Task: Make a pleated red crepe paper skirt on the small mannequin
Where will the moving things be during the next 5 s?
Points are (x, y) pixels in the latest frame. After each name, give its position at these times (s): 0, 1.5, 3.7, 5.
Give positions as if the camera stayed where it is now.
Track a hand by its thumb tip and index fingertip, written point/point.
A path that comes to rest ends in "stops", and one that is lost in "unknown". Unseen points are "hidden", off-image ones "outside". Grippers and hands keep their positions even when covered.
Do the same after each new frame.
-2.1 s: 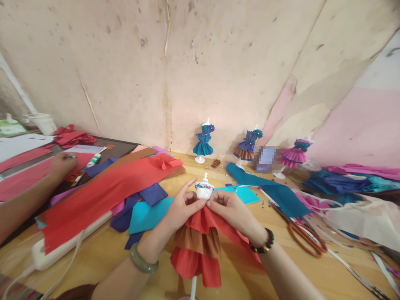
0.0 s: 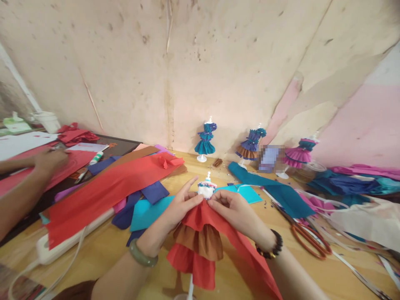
small white mannequin with red and brown tiered skirt: (198, 238) (199, 238) (197, 230) (194, 233)
red crepe paper strip: (233, 237) (225, 229) (219, 207) (229, 222)
left hand: (203, 195)/(197, 177) (207, 202)/(199, 179) (195, 190)/(192, 175) (202, 194)/(201, 178)
right hand: (206, 202)/(212, 208) (206, 201)/(208, 204) (226, 185)/(220, 173) (202, 194)/(206, 200)

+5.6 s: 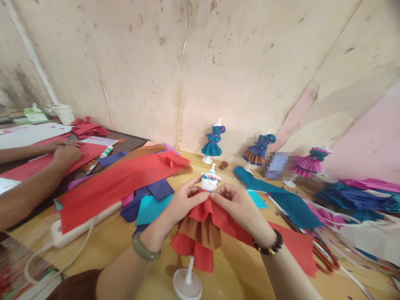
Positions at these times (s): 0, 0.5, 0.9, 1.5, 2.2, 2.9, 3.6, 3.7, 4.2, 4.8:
small white mannequin with red and brown tiered skirt: (200, 231) (198, 229) (198, 229) (198, 229) (198, 230) (196, 232) (193, 226) (193, 225) (191, 219) (195, 227)
red crepe paper strip: (242, 229) (238, 226) (238, 226) (237, 226) (234, 224) (226, 221) (218, 210) (213, 207) (232, 206) (218, 220)
left hand: (210, 193)/(208, 178) (208, 194)/(206, 178) (209, 195)/(206, 176) (208, 194)/(203, 177) (210, 195)/(207, 177) (209, 192)/(206, 181) (203, 188)/(201, 181) (201, 187)/(199, 180) (197, 183)/(195, 177) (204, 190)/(200, 180)
right hand: (209, 194)/(216, 201) (209, 193)/(210, 200) (209, 195)/(211, 201) (209, 196)/(207, 200) (209, 195)/(214, 198) (205, 196)/(213, 197) (203, 215)/(197, 205) (205, 208)/(195, 203) (198, 210)/(193, 218) (208, 192)/(204, 197)

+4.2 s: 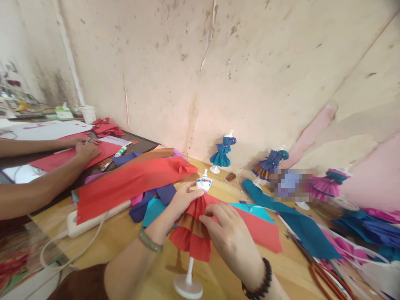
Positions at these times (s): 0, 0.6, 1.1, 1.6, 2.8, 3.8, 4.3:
small white mannequin with red and brown tiered skirt: (196, 227) (201, 236) (202, 239) (205, 240) (205, 238) (204, 238) (202, 236)
red crepe paper strip: (241, 219) (225, 233) (234, 245) (236, 248) (238, 248) (238, 247) (235, 243)
left hand: (205, 192)/(203, 185) (213, 199)/(208, 189) (213, 198)/(212, 194) (220, 209)/(224, 200) (220, 209)/(220, 200) stops
right hand: (206, 218)/(200, 226) (217, 202)/(212, 206) (220, 198)/(218, 209) (221, 197)/(222, 212) (219, 205)/(222, 216) (218, 213)/(225, 222) (218, 217)/(226, 223)

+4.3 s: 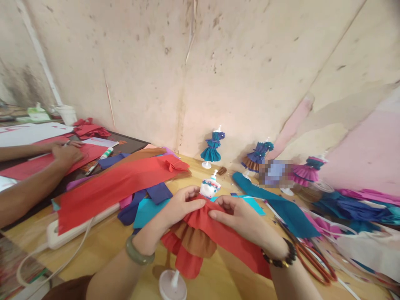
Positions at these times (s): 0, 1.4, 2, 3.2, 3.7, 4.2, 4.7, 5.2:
red crepe paper strip: (225, 235) (220, 230) (221, 230) (223, 233) (219, 229) (217, 229) (215, 227) (216, 226)
right hand: (208, 212)/(216, 216) (210, 204)/(208, 208) (210, 201)/(210, 208) (207, 205)/(215, 212) (209, 204)/(205, 207) (207, 204)/(209, 211) (207, 203)/(210, 210) (208, 201)/(212, 209)

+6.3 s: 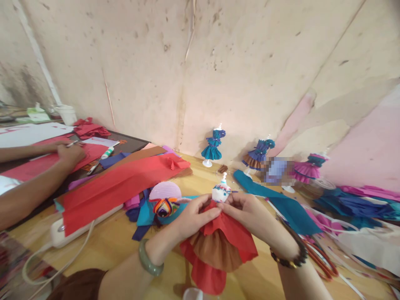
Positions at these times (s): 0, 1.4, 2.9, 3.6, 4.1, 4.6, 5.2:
small white mannequin with red and brown tiered skirt: (211, 242) (209, 253) (212, 254) (210, 254) (210, 252) stops
red crepe paper strip: (234, 232) (240, 241) (244, 241) (251, 252) (251, 251) (250, 249) (246, 247)
left hand: (223, 209)/(227, 199) (224, 213)/(224, 212) (223, 212)/(226, 209) (222, 217)/(224, 212) (222, 215)/(224, 206) (221, 215)/(225, 200) (218, 216)/(221, 195)
right hand: (217, 204)/(227, 215) (219, 207)/(222, 221) (222, 215)/(230, 226) (221, 214)/(229, 226) (224, 214)/(233, 227) (226, 216)/(228, 227) (224, 216)/(220, 223)

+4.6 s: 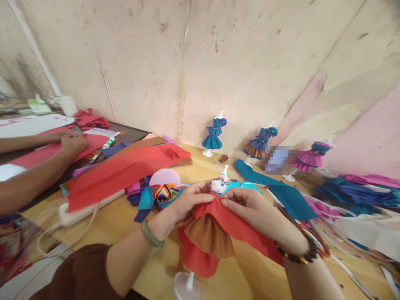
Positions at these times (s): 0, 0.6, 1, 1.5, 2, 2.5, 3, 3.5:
red crepe paper strip: (242, 228) (239, 227) (235, 226) (233, 222) (240, 228) (242, 231) (246, 232) (247, 233)
left hand: (216, 198)/(222, 185) (214, 200)/(218, 181) (215, 199)/(217, 179) (216, 200)/(218, 179) (199, 194)/(203, 174) (223, 201)/(222, 185) (221, 201)/(226, 190) (220, 200)/(224, 186)
right hand: (221, 200)/(224, 210) (219, 199)/(215, 206) (218, 198)/(219, 203) (218, 198)/(223, 205) (219, 200)/(226, 206) (216, 200)/(222, 206) (219, 201)/(223, 207) (219, 203)/(225, 211)

